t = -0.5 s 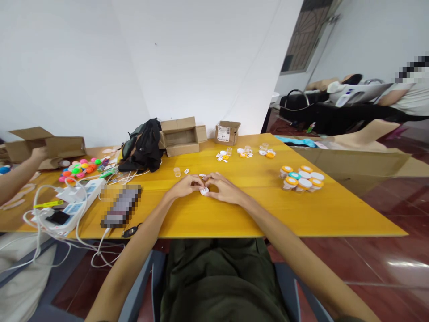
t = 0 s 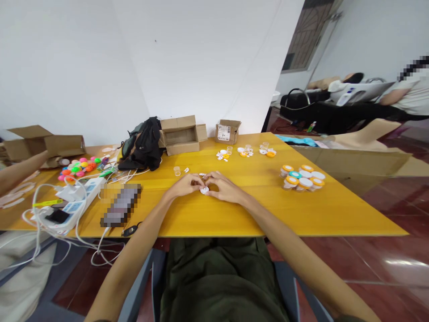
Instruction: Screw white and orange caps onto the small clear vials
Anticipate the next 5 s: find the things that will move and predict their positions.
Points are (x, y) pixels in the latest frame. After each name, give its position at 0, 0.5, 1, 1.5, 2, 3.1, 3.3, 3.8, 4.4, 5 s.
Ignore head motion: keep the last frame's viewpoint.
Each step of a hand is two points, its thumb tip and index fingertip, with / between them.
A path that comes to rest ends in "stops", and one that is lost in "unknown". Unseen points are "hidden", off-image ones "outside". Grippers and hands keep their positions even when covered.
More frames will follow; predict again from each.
left hand: (204, 188)/(204, 191) (201, 189)/(203, 191) (203, 187)/(202, 190) (202, 182)/(205, 182) (201, 179)/(210, 180) (204, 182)/(205, 186) (205, 183)/(204, 186) (206, 187)/(203, 190) stops
right hand: (204, 194)/(204, 191) (204, 194)/(203, 191) (214, 180)/(211, 178) (212, 182)/(209, 177) (208, 181)/(204, 177) (208, 182)/(202, 178) (210, 181)/(204, 177) (212, 181)/(209, 178) (206, 189)/(201, 181) (202, 195)/(202, 189)

